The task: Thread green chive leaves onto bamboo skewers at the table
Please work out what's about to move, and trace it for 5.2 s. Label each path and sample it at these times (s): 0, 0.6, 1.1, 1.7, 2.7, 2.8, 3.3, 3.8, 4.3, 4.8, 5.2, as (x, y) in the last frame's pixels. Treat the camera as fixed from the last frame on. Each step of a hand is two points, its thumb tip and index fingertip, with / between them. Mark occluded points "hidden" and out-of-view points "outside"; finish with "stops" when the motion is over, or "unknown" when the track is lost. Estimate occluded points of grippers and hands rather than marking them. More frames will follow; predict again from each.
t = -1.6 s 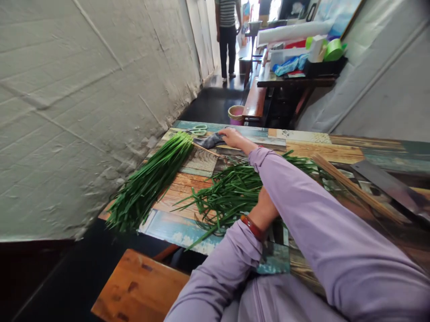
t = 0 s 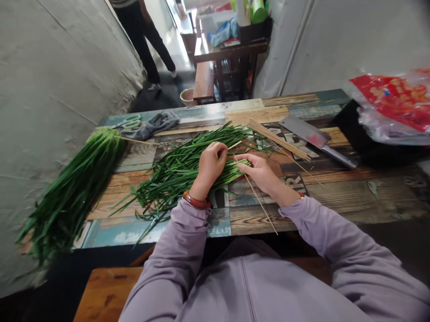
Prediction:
green chive leaf: (228, 148) (232, 153) (231, 152) (233, 153) (233, 155) (233, 155) (234, 155) (235, 155) (236, 159) hidden hidden
left hand: (224, 151)/(227, 154) (228, 155)/(234, 155) (229, 155)/(233, 155) (231, 155)/(234, 156) (230, 156)/(233, 157) (231, 156)/(234, 158) (231, 157)/(234, 160) (231, 156)/(236, 157) (234, 159)/(234, 166) (219, 152)/(223, 150) (219, 154)/(220, 157)
right hand: (235, 165)/(234, 159) (235, 158)/(232, 156) (237, 159)/(231, 156) (238, 160)/(232, 156) (238, 160)/(233, 158) (238, 161)/(233, 159) (237, 160)/(236, 160) (240, 156)/(238, 150) (240, 156)/(241, 159) (236, 160)/(236, 163) (235, 160)/(237, 163)

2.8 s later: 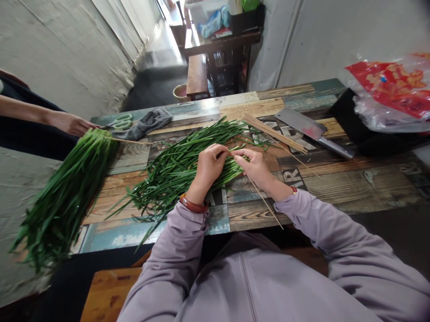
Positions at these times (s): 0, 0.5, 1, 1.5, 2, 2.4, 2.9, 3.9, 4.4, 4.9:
green chive leaf: hidden hidden hidden hidden hidden hidden (221, 149) (179, 137) (182, 125) (214, 152)
left hand: (227, 152)/(230, 155) (228, 154)/(231, 157) (227, 152)/(232, 153) (230, 155)/(231, 162) (215, 149)/(220, 146) (215, 151)/(216, 154) (219, 150)/(223, 150) (172, 130)/(182, 129) (185, 134)/(188, 129) (210, 151)/(217, 150)
right hand: (234, 157)/(230, 155) (233, 156)/(233, 156) (236, 152)/(234, 146) (237, 152)/(238, 155) (233, 157)/(233, 159) stops

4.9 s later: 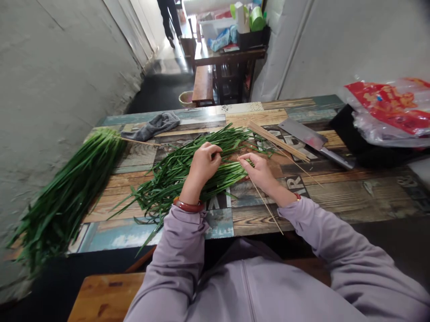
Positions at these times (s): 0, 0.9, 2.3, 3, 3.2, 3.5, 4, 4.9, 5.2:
green chive leaf: (221, 156) (233, 157) (235, 157) (234, 156) (235, 156) (237, 155) (234, 158) hidden hidden
left hand: (217, 155)/(224, 154) (230, 159)/(230, 160) (230, 160)/(236, 161) (231, 158)/(235, 158) (231, 158)/(236, 159) (231, 159)/(237, 159) (231, 160)/(234, 161) (212, 149)/(215, 145) (209, 149)/(210, 146)
right hand: (240, 160)/(239, 163) (240, 161)/(238, 161) (241, 161)/(237, 160) (240, 162)/(235, 161) (240, 162)/(235, 161) (239, 162)/(241, 147) (239, 163)/(238, 155) (240, 159)/(239, 162) (240, 160)/(238, 161)

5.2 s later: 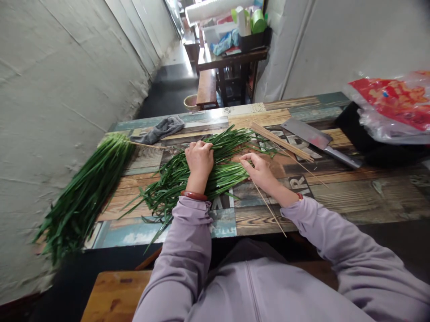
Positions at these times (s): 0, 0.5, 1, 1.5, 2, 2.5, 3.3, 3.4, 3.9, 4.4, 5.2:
green chive leaf: hidden (224, 152) (235, 156) (236, 158) (236, 157) (237, 158) (236, 157) (236, 158) (238, 159) (240, 160) hidden
left hand: (212, 150)/(213, 147) (222, 152)/(226, 154) (235, 157)/(237, 159) (236, 158)/(237, 162) (235, 158)/(238, 160) (237, 159)/(239, 163) (236, 159)/(237, 163) (236, 159)/(237, 165) (238, 161)/(238, 166) (240, 162)/(240, 168) (223, 155)/(225, 156)

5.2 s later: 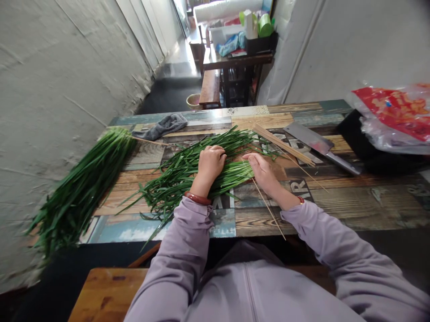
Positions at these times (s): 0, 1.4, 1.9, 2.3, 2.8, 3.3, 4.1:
green chive leaf: hidden (234, 156) (246, 155) (234, 157) (237, 158) stops
left hand: (225, 155)/(227, 156) (227, 158)/(234, 157) (244, 158)/(249, 152) (229, 156)/(235, 157) (234, 159)/(237, 160) stops
right hand: (251, 156)/(244, 159) (254, 155)/(242, 156) (245, 160)/(240, 161) (242, 164)/(240, 160) stops

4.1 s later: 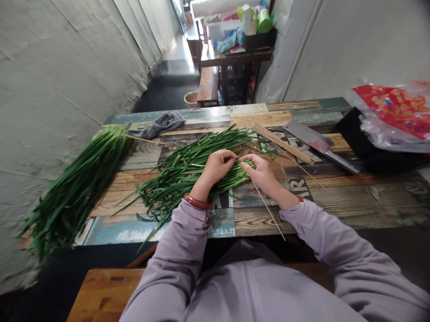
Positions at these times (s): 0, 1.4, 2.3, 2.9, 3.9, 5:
green chive leaf: hidden (227, 150) (227, 152) (232, 154) (235, 157) (237, 157)
left hand: (233, 160)/(238, 161) (223, 151)/(230, 149) (224, 154)/(228, 151) (230, 153)/(232, 157) (232, 155)/(233, 158) (233, 157)/(236, 159)
right hand: (242, 163)/(240, 161) (242, 163)/(243, 161) (241, 163)/(243, 161) (242, 163)/(239, 160) (241, 163)/(240, 160) (241, 163)/(241, 151)

